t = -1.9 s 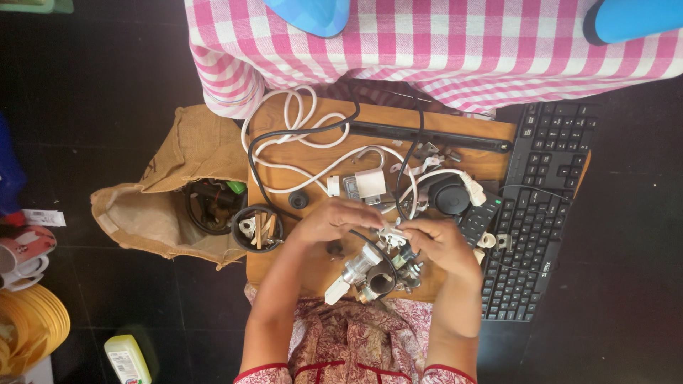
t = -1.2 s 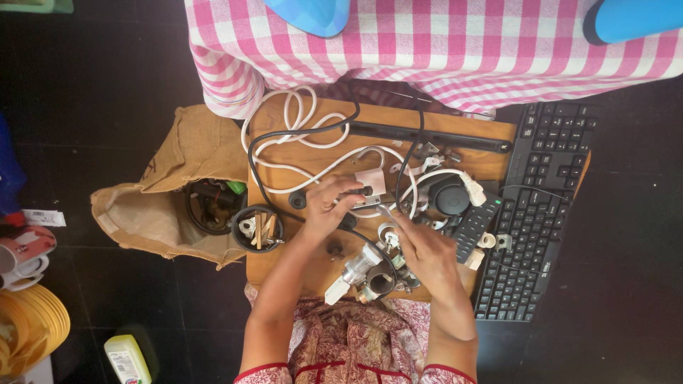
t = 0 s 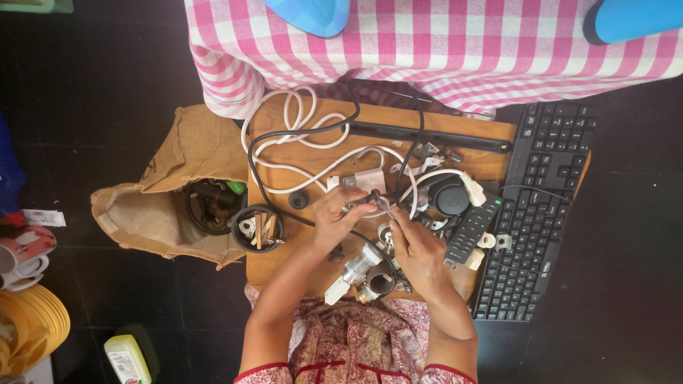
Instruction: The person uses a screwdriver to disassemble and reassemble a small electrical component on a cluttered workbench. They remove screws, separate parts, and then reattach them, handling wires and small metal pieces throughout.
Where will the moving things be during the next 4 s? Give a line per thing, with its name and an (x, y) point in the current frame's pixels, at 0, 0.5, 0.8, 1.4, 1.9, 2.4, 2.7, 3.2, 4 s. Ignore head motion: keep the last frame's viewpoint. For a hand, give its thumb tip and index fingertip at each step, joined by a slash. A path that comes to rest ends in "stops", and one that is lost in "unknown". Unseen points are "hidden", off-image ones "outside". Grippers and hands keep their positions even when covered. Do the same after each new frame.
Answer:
small metal hand tool: (386, 208) (391, 230) (389, 227) (389, 206) (389, 206) (412, 215) (400, 212) (403, 211) (392, 206)
left hand: (373, 206)/(364, 194) (369, 226)/(380, 218) (366, 220)/(372, 216) (358, 195)/(357, 180) (371, 206)/(373, 194) (365, 198)/(367, 186) (374, 208)/(378, 196) (374, 207)/(378, 196) (370, 205)/(373, 193)
right hand: (392, 224)/(397, 206) (402, 237)/(396, 221) (404, 227)/(394, 218) (397, 223)/(399, 211) (399, 224)/(400, 212) (400, 207)/(405, 198) (389, 207)/(393, 194) (390, 208)/(394, 190) (401, 223)/(403, 210)

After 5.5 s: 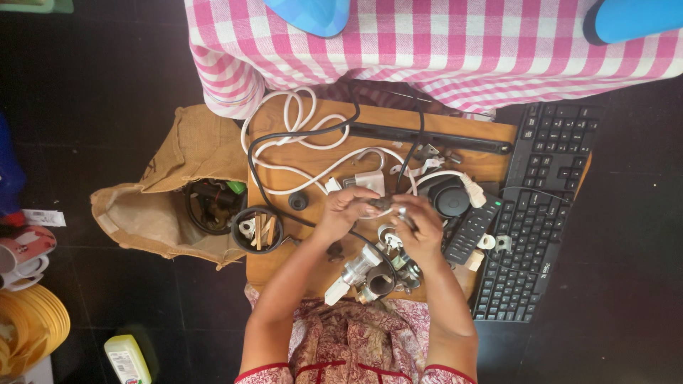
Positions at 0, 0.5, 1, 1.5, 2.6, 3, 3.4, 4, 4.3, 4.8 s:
small metal hand tool: (406, 218) (408, 210) (389, 206) (383, 225) (398, 210) (401, 208) (402, 207) (404, 203) stops
right hand: (391, 211)/(398, 201) (398, 210)/(406, 195) (392, 221)/(398, 207) (389, 234)/(390, 218) (386, 205)/(393, 190) (387, 201)/(394, 192) (388, 203)/(396, 192) (389, 200)/(399, 191) (388, 199)/(395, 189) (384, 196)/(396, 187)

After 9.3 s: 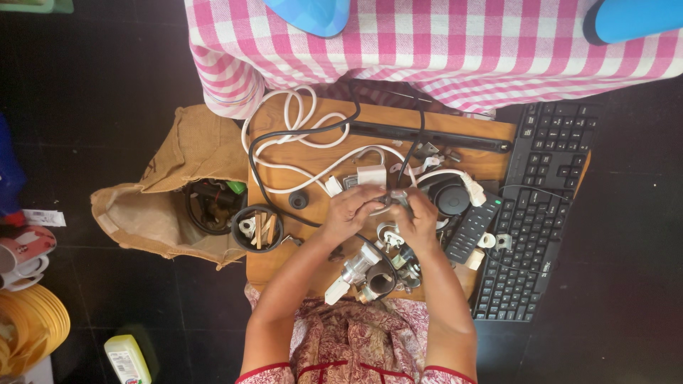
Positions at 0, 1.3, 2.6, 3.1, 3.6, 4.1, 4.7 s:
small dark metal component: (385, 199) (385, 201) (385, 200) (385, 199) (385, 200) (378, 201) (368, 202)
right hand: (385, 200)/(393, 191) (387, 196)/(394, 190) (388, 200)/(394, 191) (386, 201)/(393, 190) (387, 202)/(395, 191) (384, 204)/(392, 191) (402, 198)/(403, 192)

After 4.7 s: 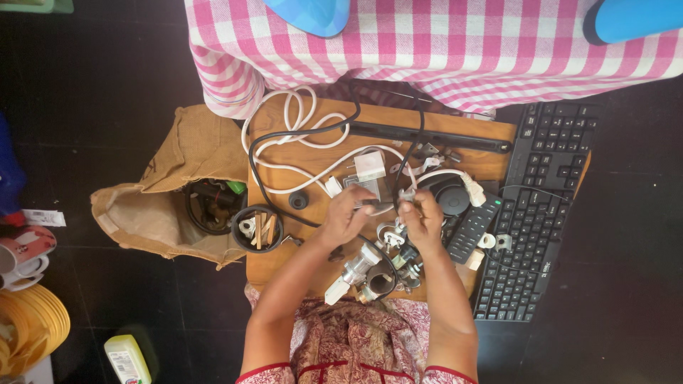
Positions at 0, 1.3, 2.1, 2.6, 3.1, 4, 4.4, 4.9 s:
round black cap: (299, 199) (299, 199) (322, 212) hidden hidden hidden hidden hidden
small black bowl of parts: (257, 228) (257, 228) (257, 228) (257, 228) (257, 228) (257, 228) (278, 229) (330, 248)
left hand: (371, 207)/(371, 198) (189, 219)/(184, 215) (320, 221)/(324, 201) (273, 225)/(274, 216) (272, 222)/(277, 220) (239, 233)/(236, 221) (245, 239)/(248, 224) (300, 243)/(299, 225)

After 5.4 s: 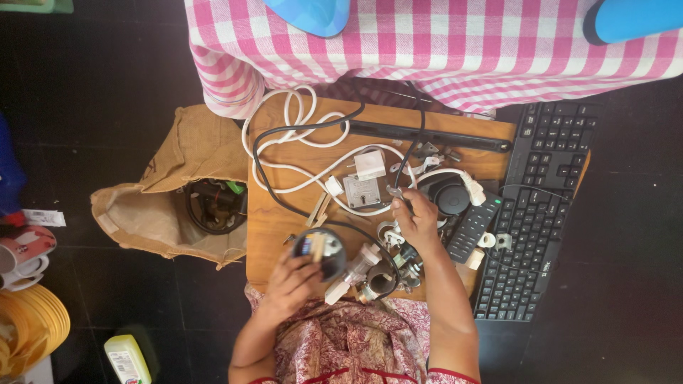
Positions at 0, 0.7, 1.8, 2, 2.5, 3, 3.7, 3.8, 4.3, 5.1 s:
small black bowl of parts: (319, 254) (271, 218) (259, 223) (259, 223) (276, 229) (299, 242) (294, 240) (292, 239) (292, 237) (286, 238)
white plastic nut: (334, 187) (334, 187) (309, 198) (314, 199) (258, 197) (328, 205) (328, 205) (328, 205) (328, 205) hidden
wooden clothespin: (317, 211) (317, 211) hidden hidden hidden (290, 260) (289, 234) (289, 234) hidden hidden
left hand: (315, 283)/(317, 273) (326, 228)/(309, 209) (302, 212)/(300, 193) (310, 212)/(312, 194) (257, 206)/(253, 196) (282, 255)/(295, 244) (303, 268)/(318, 250) (306, 262)/(316, 244) (310, 248)/(304, 227) (330, 215)/(333, 199)

